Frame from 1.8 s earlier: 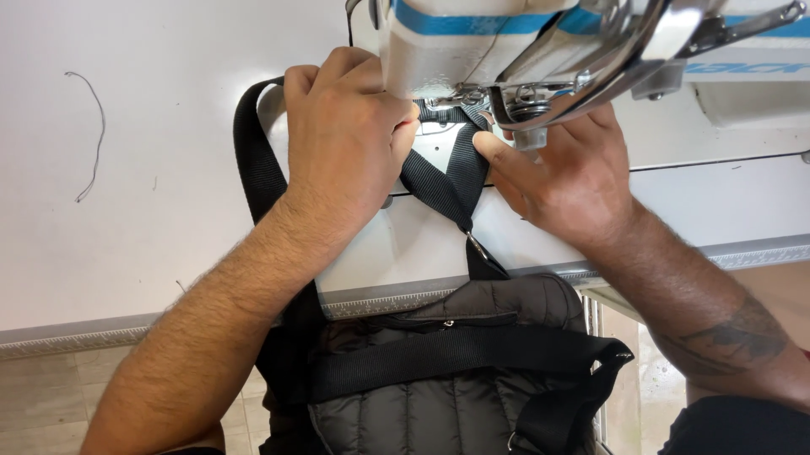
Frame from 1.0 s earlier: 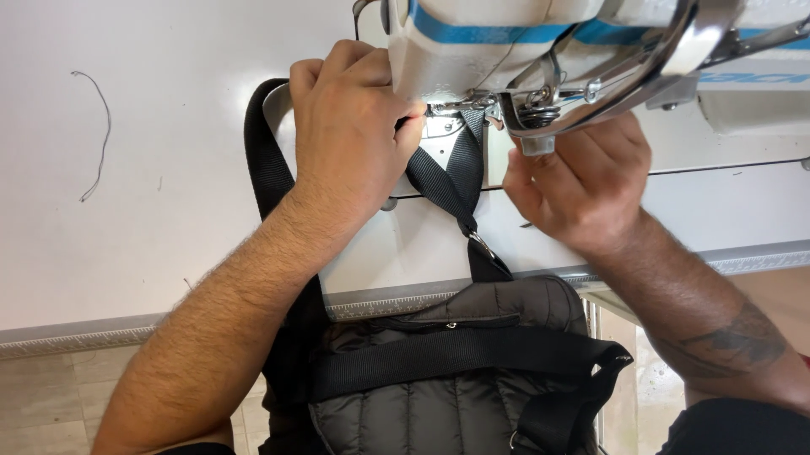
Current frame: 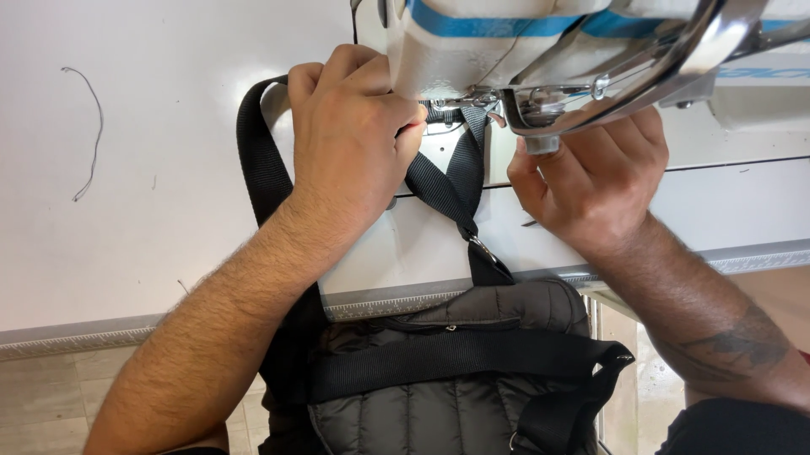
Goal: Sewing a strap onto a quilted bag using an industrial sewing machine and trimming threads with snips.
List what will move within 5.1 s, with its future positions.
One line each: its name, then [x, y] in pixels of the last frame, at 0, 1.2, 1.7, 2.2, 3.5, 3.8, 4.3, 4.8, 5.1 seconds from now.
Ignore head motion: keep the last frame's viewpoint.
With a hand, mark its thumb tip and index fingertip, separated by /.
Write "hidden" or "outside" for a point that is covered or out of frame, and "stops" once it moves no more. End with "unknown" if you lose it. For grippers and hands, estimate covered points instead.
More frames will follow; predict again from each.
left hand: [408, 116]/[402, 135] [408, 112]/[398, 130] [408, 111]/[399, 125] [410, 108]/[402, 118] [414, 102]/[400, 109] [414, 102]/[397, 112] [414, 109]/[406, 119] [410, 95]/[400, 108] [411, 100]/[400, 106]
right hand: [526, 135]/[532, 128] [531, 134]/[533, 130] [528, 133]/[528, 119] [525, 138]/[530, 121] [529, 133]/[532, 126] [530, 130]/[551, 158] [525, 134]/[525, 113] [525, 137]/[531, 125] [525, 138]/[529, 122]

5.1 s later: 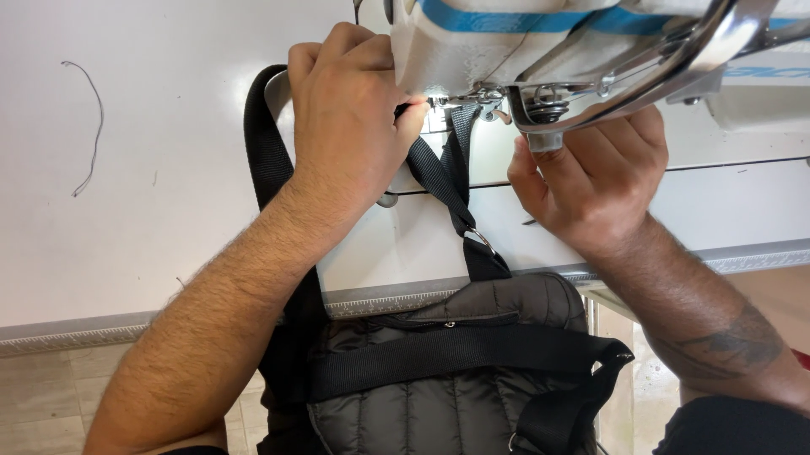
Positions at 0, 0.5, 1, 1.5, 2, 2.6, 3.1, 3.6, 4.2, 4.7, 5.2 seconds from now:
black webbing strap: [437, 177] [436, 179] [436, 181] [436, 179] [443, 177] [454, 174] stops
left hand: [411, 99]/[400, 105] [410, 99]/[399, 112] [409, 107]/[401, 123] [412, 97]/[401, 104] [417, 102]/[404, 102] [489, 221]/[468, 120] [492, 236]/[473, 114] [490, 238]/[472, 114] [488, 250]/[471, 121] stops
right hand: [524, 137]/[528, 122] [524, 135]/[533, 133] [524, 138]/[533, 132] [519, 141]/[523, 144] [501, 143]/[477, 138] [528, 149]/[514, 159] [540, 131]/[530, 131] [524, 131]/[525, 126] [526, 133]/[526, 129] [530, 133]/[520, 118] [530, 129]/[529, 129]

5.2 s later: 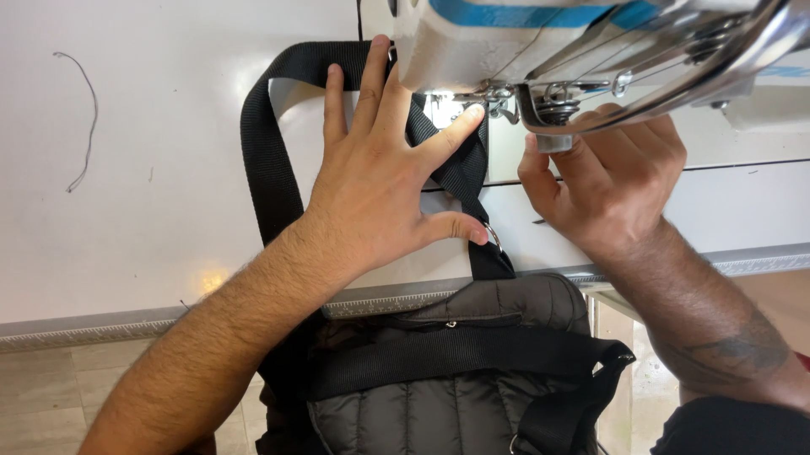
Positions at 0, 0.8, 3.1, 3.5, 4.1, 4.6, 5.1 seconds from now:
black webbing strap: [461, 172] [462, 178] [428, 231] [390, 312] [386, 350] [380, 349] [375, 326]
dark quilted bag: [447, 373] [447, 373] [447, 373] [454, 396] [423, 423] stops
metal thread snips: hidden hidden [599, 214] [599, 214] [583, 222] [441, 292] [419, 277]
left hand: [493, 247]/[480, 113] [491, 249]/[481, 121] [413, 227]/[414, 206] [365, 336]/[371, 309] [350, 320]/[358, 338] [345, 341]/[350, 348] [350, 341]/[361, 349]

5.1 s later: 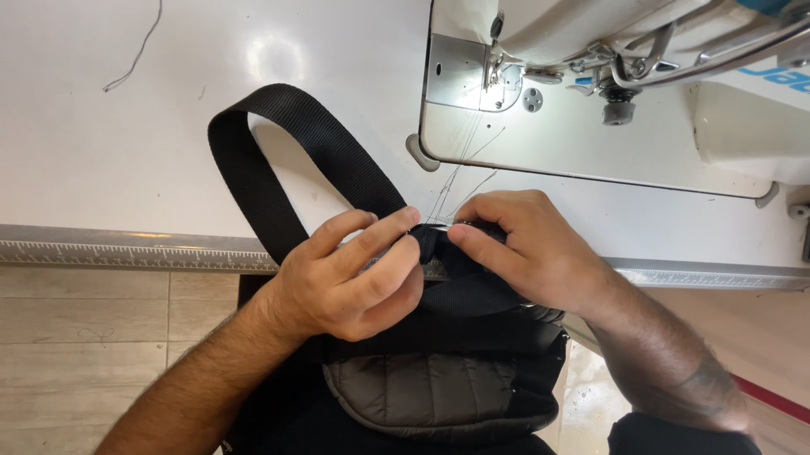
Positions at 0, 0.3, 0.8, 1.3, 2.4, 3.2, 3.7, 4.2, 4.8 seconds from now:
metal thread snips: [456, 227] [447, 228] [500, 232] [477, 267] [460, 271] [498, 259] [478, 240] [468, 236] [487, 225]
right hand: [452, 229]/[455, 239] [445, 223]/[467, 243] [469, 266]/[462, 226] [463, 295]/[468, 242] [445, 276]/[478, 253] [476, 274]/[504, 249] [462, 249]/[473, 241] [447, 243]/[468, 229] [464, 232]/[476, 226]

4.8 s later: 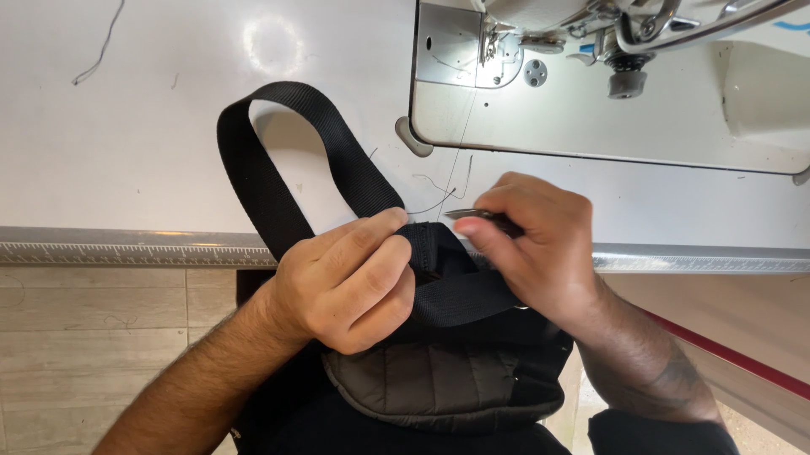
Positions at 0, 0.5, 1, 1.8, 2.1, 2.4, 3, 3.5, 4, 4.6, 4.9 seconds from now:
black webbing strap: [428, 250] [448, 254] [443, 270] [422, 267] [420, 267] [423, 268] [438, 289] [358, 292] [200, 222] stops
metal thread snips: [481, 216] [545, 240] [516, 357] [470, 254] [461, 256] [507, 228] [501, 266] [627, 124] [617, 99] [601, 108] [591, 110]
left hand: [402, 258]/[396, 279] [397, 271]/[400, 280] [433, 266]/[425, 281] [406, 298]/[412, 311] [405, 299]/[413, 311] [404, 298]/[413, 310] [466, 353]/[436, 280] [348, 340]/[331, 257] [444, 197]/[423, 183] [502, 54]/[492, 35] [489, 39]/[496, 55]
right hand: [456, 225]/[471, 217] [474, 251]/[536, 257] [464, 295]/[520, 320] [475, 259]/[459, 253] [467, 258]/[458, 257] [522, 250]/[478, 226] [451, 272]/[459, 261] [603, 128]/[622, 107] [599, 111]/[616, 78] [580, 117]/[594, 90] [565, 119]/[574, 95]

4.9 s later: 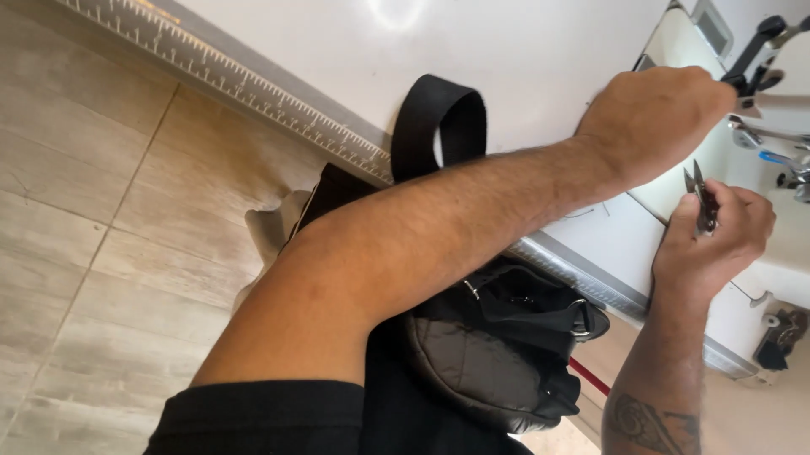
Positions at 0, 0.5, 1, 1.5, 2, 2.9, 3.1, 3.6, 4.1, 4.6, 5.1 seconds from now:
black webbing strap: [458, 124] [458, 124] [458, 124] [458, 124] [458, 124] [458, 124] [458, 124] [458, 124] [497, 206] [492, 197] [560, 215]
metal thread snips: [701, 200] [703, 197] [703, 197] [703, 197] [703, 197] [703, 197] [703, 197] [703, 197] [703, 197] [701, 222] [667, 318]
left hand: [686, 113]/[689, 128] [634, 133]/[651, 151] [635, 195]/[629, 195] [661, 163]/[704, 154] [635, 176]/[632, 176] [550, 196]/[539, 219] [501, 311]/[477, 327] [665, 269]/[732, 261] [536, 321]/[535, 320] [570, 273]/[556, 277] [666, 292]/[639, 309]
right hand: [693, 198]/[707, 184] [708, 193]/[716, 187] [697, 158]/[695, 136] [683, 172]/[677, 160] [665, 189]/[651, 192] [595, 237]/[579, 256] [559, 340]/[532, 342] [624, 448]/[656, 449] [769, 442]/[739, 432] [691, 228]/[722, 210] [717, 318]/[618, 314]

